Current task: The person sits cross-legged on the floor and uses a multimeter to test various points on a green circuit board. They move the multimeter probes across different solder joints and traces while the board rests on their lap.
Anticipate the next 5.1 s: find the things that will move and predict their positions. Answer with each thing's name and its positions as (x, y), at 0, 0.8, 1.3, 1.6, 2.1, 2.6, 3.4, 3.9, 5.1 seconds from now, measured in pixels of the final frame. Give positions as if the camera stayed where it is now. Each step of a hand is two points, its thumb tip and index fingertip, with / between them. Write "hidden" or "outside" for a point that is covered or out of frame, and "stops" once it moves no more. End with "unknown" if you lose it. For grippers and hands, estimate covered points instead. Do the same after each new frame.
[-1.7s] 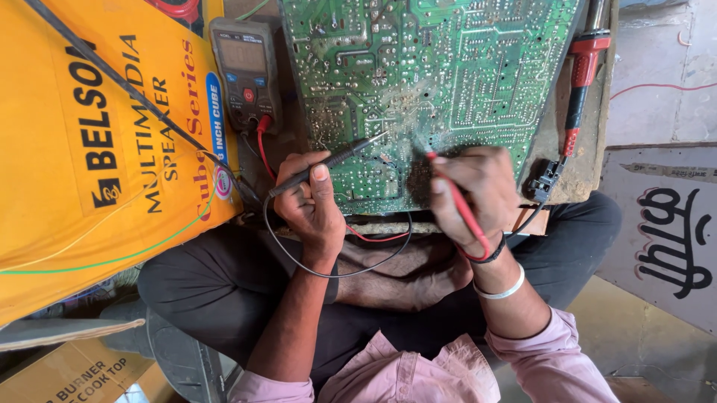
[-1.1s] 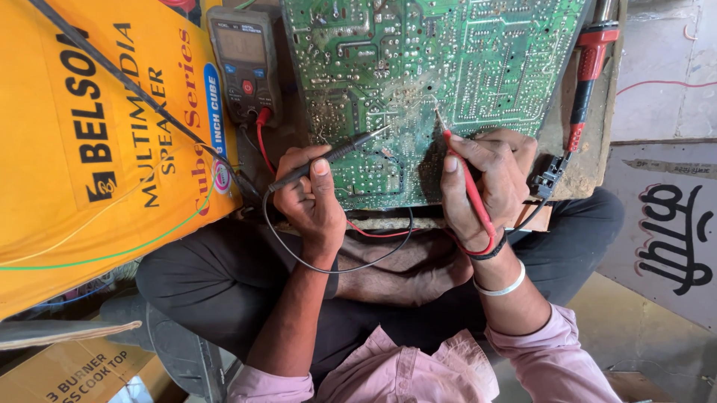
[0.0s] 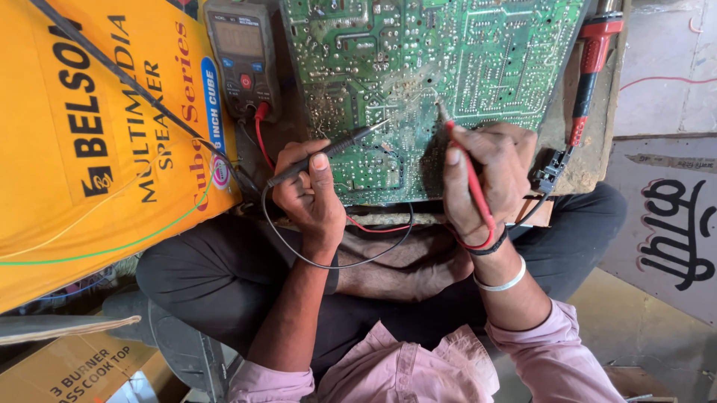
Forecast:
red multimeter probe: (462, 156) (456, 155) (469, 176) (468, 181) (485, 156) (469, 188) (465, 179) (470, 189) (422, 187)
right hand: (450, 143)/(458, 131) (446, 148)/(451, 135) (457, 158)/(461, 155) (458, 169)/(458, 160) (507, 185)/(495, 132) (453, 167)/(454, 158) (445, 154)/(450, 147) (452, 169)/(451, 161) (404, 179)/(403, 163)

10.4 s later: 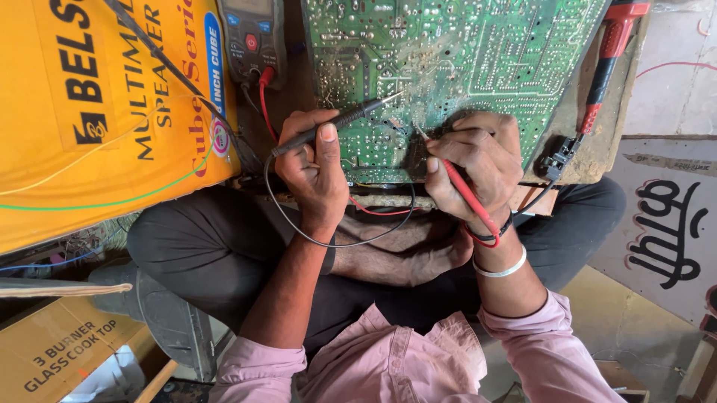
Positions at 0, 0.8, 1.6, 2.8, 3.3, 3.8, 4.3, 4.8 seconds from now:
red multimeter probe: (446, 165) (442, 151) (443, 133) (426, 128) (423, 129) (427, 115) (431, 104) (444, 92)
right hand: (425, 151)/(437, 148) (425, 144)/(438, 129) (443, 146)/(452, 128) (426, 149)/(429, 125) (429, 156)/(427, 125) (430, 147)/(433, 114) (434, 142)/(441, 110) (442, 136)/(451, 103)

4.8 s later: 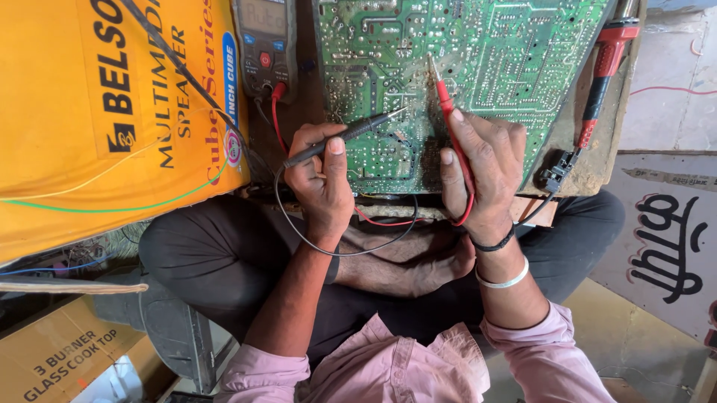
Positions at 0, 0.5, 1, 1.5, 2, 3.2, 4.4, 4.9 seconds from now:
red multimeter probe: (447, 106) (468, 112) (465, 78) (466, 72) (456, 72) stops
right hand: (446, 149)/(454, 117) (457, 141)/(482, 138) (454, 144)/(474, 117) (448, 150)/(476, 108) (427, 165)/(459, 110) (438, 164)/(446, 114) stops

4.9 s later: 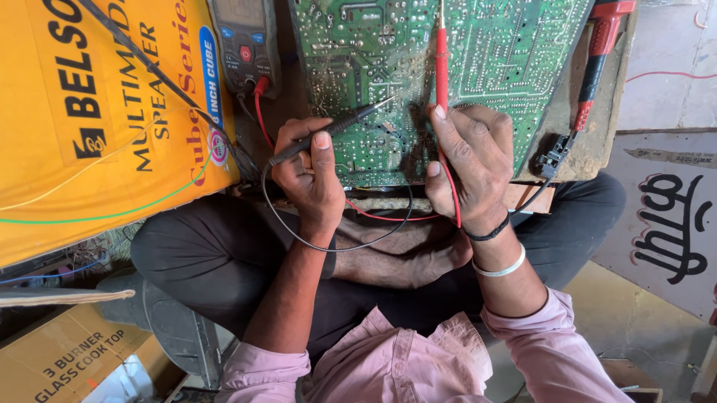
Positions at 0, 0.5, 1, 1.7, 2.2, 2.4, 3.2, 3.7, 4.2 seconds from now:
right hand: (429, 155)/(435, 107) (431, 154)/(438, 106) (431, 155)/(437, 106) (430, 155)/(437, 106) (428, 157)/(430, 111) (428, 158)/(433, 110) (441, 159)/(449, 104) stops

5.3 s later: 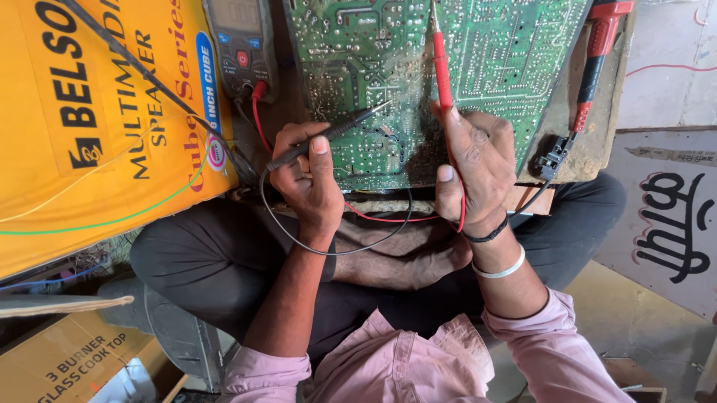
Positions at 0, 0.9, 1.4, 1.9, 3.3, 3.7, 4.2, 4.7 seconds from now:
red multimeter probe: (441, 64) (440, 64) (451, 58) (452, 53) (461, 45) (470, 44) (480, 46) (453, 98)
black multimeter probe: (328, 133) (328, 133) (328, 134) (328, 134) (328, 133) (327, 134) (333, 133) (294, 146)
left hand: (321, 138)/(324, 130) (320, 139)/(324, 131) (319, 140)/(325, 132) (318, 140)/(323, 131) (320, 139)/(323, 131) (318, 140)/(323, 131) (325, 137)/(329, 129) (302, 150)/(306, 142)
right hand: (441, 161)/(449, 108) (442, 161)/(448, 106) (443, 157)/(457, 100) (456, 150)/(465, 95) (460, 148)/(469, 90) (469, 145)/(480, 87) (477, 149)/(491, 90) (451, 153)/(469, 134)

